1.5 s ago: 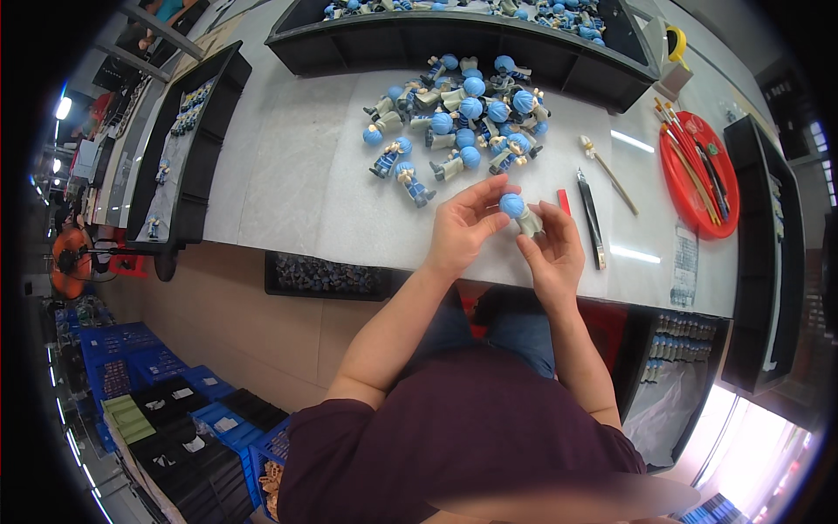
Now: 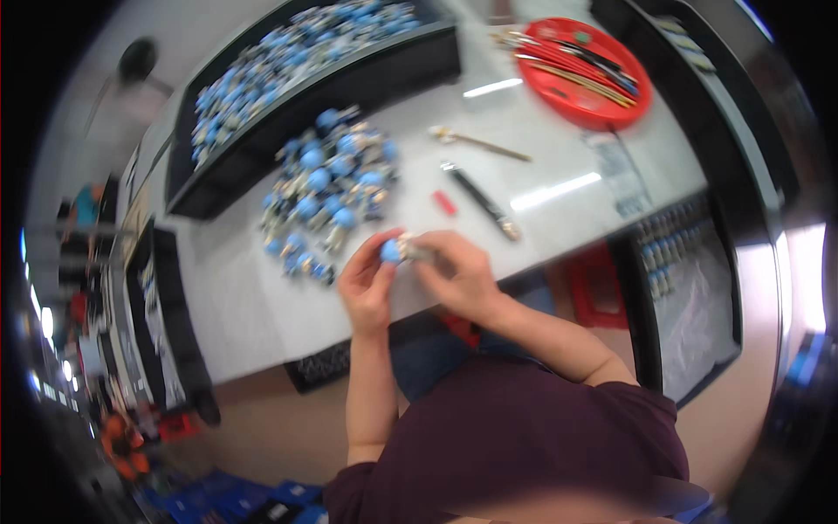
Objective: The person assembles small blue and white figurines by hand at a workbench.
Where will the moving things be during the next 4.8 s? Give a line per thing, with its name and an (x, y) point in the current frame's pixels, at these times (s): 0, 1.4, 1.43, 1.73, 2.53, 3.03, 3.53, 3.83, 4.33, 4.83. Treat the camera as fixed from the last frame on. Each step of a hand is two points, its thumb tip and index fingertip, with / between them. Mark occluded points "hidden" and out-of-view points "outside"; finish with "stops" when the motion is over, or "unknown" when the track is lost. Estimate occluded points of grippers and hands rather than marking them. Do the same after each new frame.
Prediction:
blue-haired figurine: (316, 269) (316, 269) (316, 269) (310, 269) (363, 257) (376, 251) (377, 250) (381, 247) stops
left hand: (388, 268)/(376, 236) (378, 265)/(370, 253) (366, 266)/(354, 257) (326, 273)/(303, 273) (364, 268)/(340, 250) (345, 248)/(354, 227) (348, 249)/(355, 230) (355, 250)/(359, 233) (359, 250)/(361, 236) (369, 252)/(363, 230)
right hand: (422, 266)/(420, 243) (676, 244)/(690, 241) (674, 237)/(688, 232) (539, 239)/(540, 222) (385, 274)/(376, 248) (397, 258)/(386, 250) (395, 266)/(387, 240) (392, 269)/(389, 243) (394, 270)/(389, 245) (399, 256)/(399, 226)

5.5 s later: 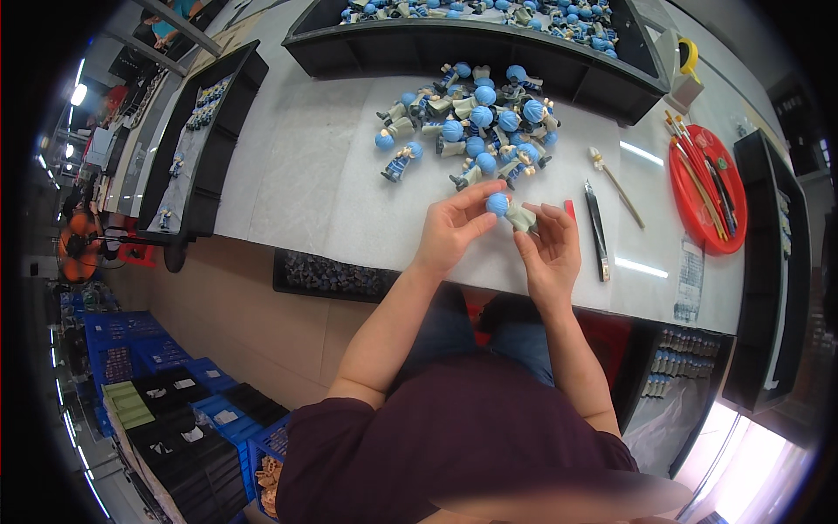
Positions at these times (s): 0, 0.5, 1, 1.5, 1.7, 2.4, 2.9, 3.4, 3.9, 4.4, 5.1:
blue-haired figurine: (511, 212) (508, 216) (506, 214) (517, 222) (605, 256) (663, 384) hidden hidden hidden hidden hidden
blue-haired figurine: (474, 172) (474, 172) (474, 172) (474, 172) (474, 172) (474, 172) (474, 172) (506, 207) (515, 214) (507, 218) (503, 214)
left hand: (493, 220)/(501, 184) (492, 217)/(496, 186) (490, 219)/(495, 181) (495, 226)/(497, 191) (470, 217)/(474, 191) (466, 209)/(471, 186) (489, 215)/(491, 198) (489, 223)/(486, 196) (496, 203)/(502, 185) (492, 200)/(495, 190) (487, 197)/(495, 182)
right hand: (518, 236)/(543, 207) (509, 243)/(540, 207) (508, 243)/(538, 207) (529, 238)/(537, 221) (603, 274)/(631, 265) (664, 387)/(669, 390) (690, 380)/(694, 392) (543, 272)/(551, 248) (517, 236)/(523, 211) (531, 230)/(524, 215) (517, 237)/(524, 209)

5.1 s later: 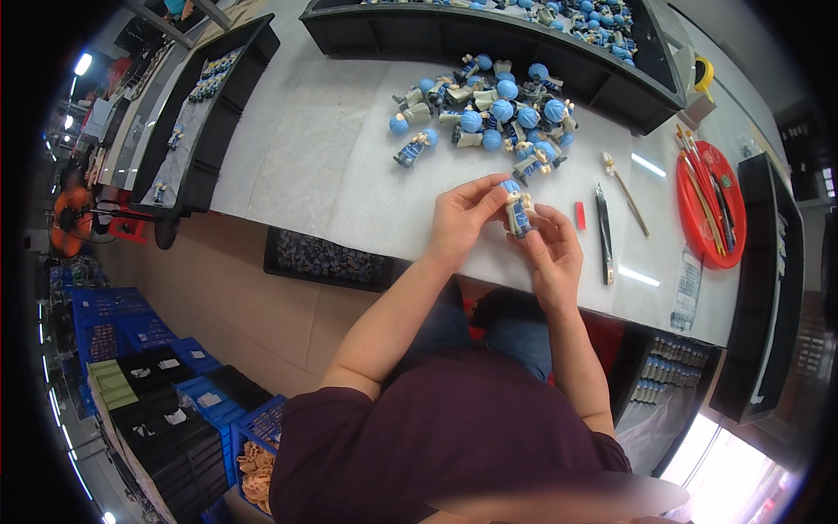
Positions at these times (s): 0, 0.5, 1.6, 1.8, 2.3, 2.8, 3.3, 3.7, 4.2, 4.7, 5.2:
blue-haired figurine: (516, 210) (522, 215) (524, 217) (520, 217) (515, 212) (517, 212) (510, 209) (525, 228) (670, 409) (657, 394) (666, 390)
left hand: (502, 191)/(510, 177) (505, 202)/(516, 188) (512, 224)/(515, 184) (511, 224)/(516, 183) (506, 217)/(511, 177) (505, 216)/(514, 171) (500, 220)/(506, 169) (499, 232)/(510, 184) (473, 208)/(482, 191) (477, 209)/(486, 195) (481, 212)/(490, 201)
right hand: (529, 234)/(536, 207) (534, 228)/(535, 206) (528, 239)/(548, 209) (527, 240)/(549, 209) (519, 241)/(560, 211) (518, 241)/(561, 212) (513, 241)/(555, 209) (524, 246)/(538, 227) (666, 409)/(672, 412) (656, 396)/(660, 397) (666, 384)/(672, 385)

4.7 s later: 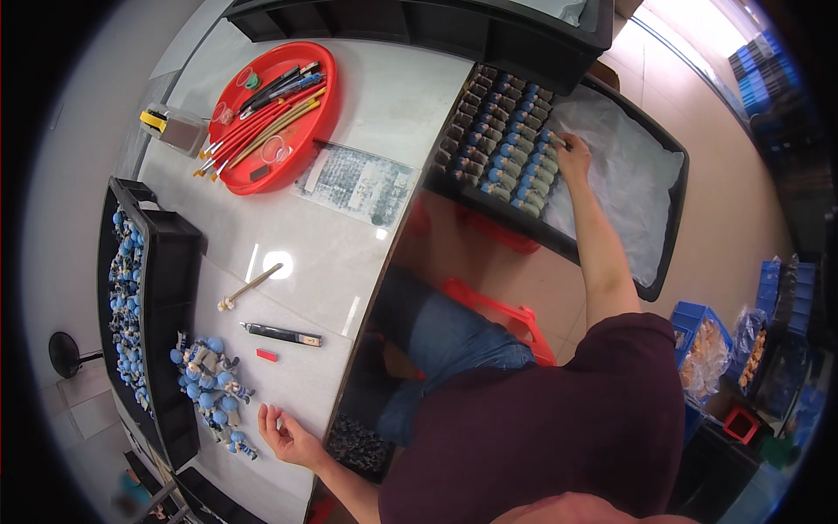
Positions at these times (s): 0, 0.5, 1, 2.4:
right hand: (558, 142)/(562, 135) (540, 134)/(544, 124) (539, 132)/(536, 125) (394, 416)/(391, 405)

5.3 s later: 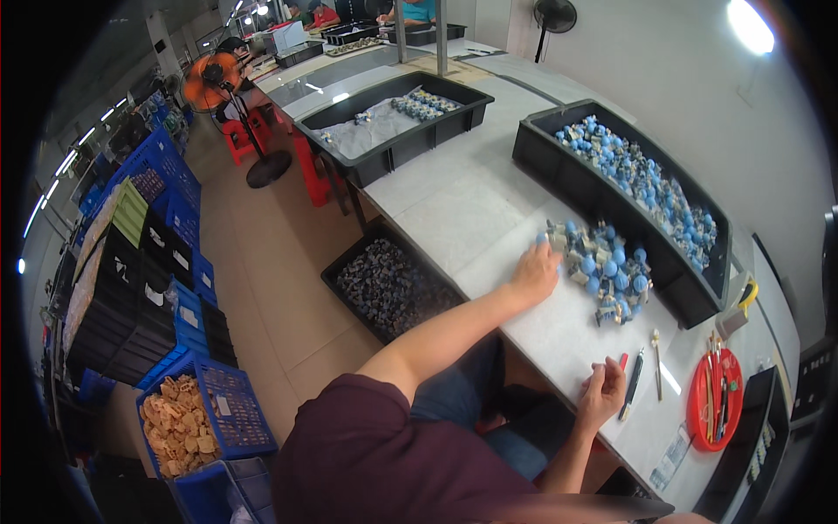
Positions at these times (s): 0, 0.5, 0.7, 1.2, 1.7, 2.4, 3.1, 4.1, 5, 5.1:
blue-haired figurine: (543, 253) (574, 329) (594, 302) (596, 307) (596, 304) (597, 303) (602, 307) (609, 310) (595, 321) (594, 322)
small red sanding block: (623, 362) (623, 362) (623, 362) (623, 362) (623, 362) (623, 362) (623, 362) (623, 362) (602, 366) (603, 366)
left hand: (553, 275)/(559, 261) (590, 328)/(589, 319) (583, 309)/(594, 303) (578, 309)/(592, 306) (577, 311)/(590, 306) (577, 314)/(589, 307) (582, 326)/(591, 308) (580, 332)/(589, 312) (575, 350)/(576, 336) (575, 351)/(575, 338)
right hand: (601, 368)/(607, 360) (583, 359)/(590, 349) (595, 346)/(591, 337) (586, 348)/(589, 336) (575, 349)/(590, 335) (581, 349)/(590, 335) (591, 350)/(593, 335) (585, 351)/(612, 344) (613, 362)/(611, 353) (613, 362)/(611, 353)

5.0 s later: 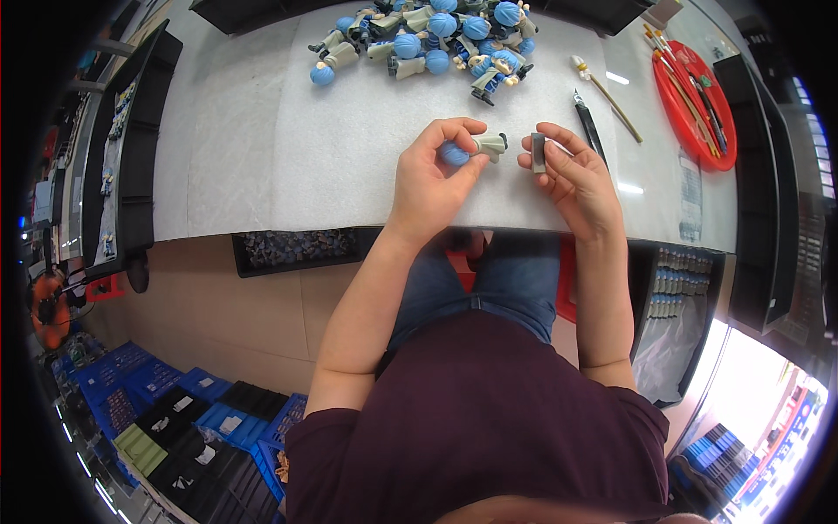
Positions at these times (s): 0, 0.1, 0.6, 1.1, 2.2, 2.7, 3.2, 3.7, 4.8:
blue-haired figurine: (473, 149) (475, 151) (480, 154) (485, 161) (487, 160) (485, 162) (496, 164) (522, 162) (517, 170)
small red sanding block: (538, 152) (541, 152) (533, 137) (533, 138) (530, 131) (546, 127) (539, 129) stops
left hand: (485, 161)/(471, 147) (486, 161)/(472, 149) (490, 162)/(475, 151) (497, 166)/(478, 155) (499, 165)/(479, 154) (498, 165)/(478, 155) (508, 182)/(490, 147) (509, 180)/(502, 146) (496, 168)/(507, 144)
right hand: (551, 144)/(538, 127) (551, 144)/(537, 126) (533, 142)/(534, 121) (517, 148)/(536, 124) (517, 142)/(539, 133) (534, 134)/(556, 128) (522, 171)/(518, 148) (548, 171)/(538, 152) (543, 177)/(538, 160)

